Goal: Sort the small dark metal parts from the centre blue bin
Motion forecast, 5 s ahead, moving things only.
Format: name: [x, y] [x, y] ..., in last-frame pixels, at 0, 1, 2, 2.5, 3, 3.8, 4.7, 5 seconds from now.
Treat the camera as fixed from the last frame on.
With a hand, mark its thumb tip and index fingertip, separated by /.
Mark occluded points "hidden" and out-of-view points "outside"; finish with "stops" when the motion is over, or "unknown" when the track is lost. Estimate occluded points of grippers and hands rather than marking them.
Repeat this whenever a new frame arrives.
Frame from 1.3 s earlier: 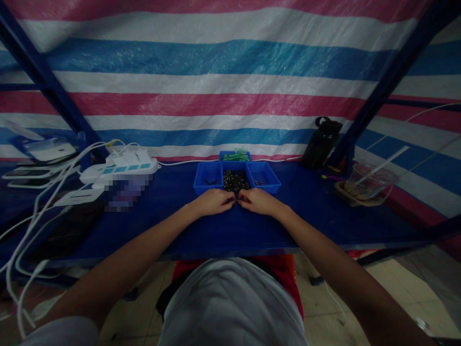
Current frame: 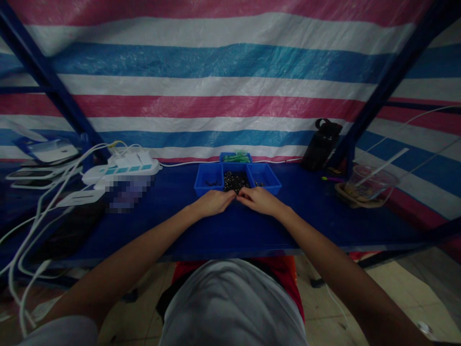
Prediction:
right hand: [239, 200]/[240, 199] [240, 202]/[242, 202] [239, 200]/[236, 196] [239, 200]/[238, 198] [238, 201]/[238, 198] [244, 202]/[237, 200] [246, 188]/[242, 184] [248, 185]/[251, 180]

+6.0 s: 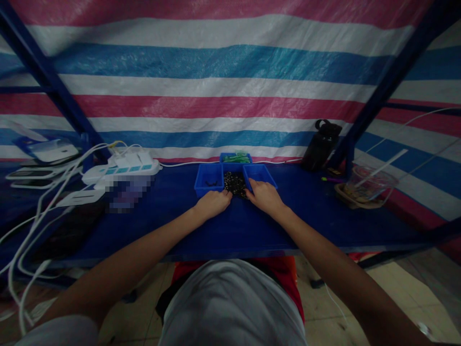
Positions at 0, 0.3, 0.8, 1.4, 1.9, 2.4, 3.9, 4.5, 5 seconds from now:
left hand: [231, 199]/[228, 198] [231, 200]/[229, 199] [232, 201]/[229, 200] [230, 200]/[228, 197] [231, 203]/[229, 202] [236, 203]/[234, 205] [234, 204]/[232, 204] [233, 206]/[232, 204] [235, 205]/[236, 203]
right hand: [246, 190]/[249, 181] [248, 191]/[247, 181] [244, 189]/[243, 182] [239, 201]/[237, 201] [239, 207]/[238, 207] stops

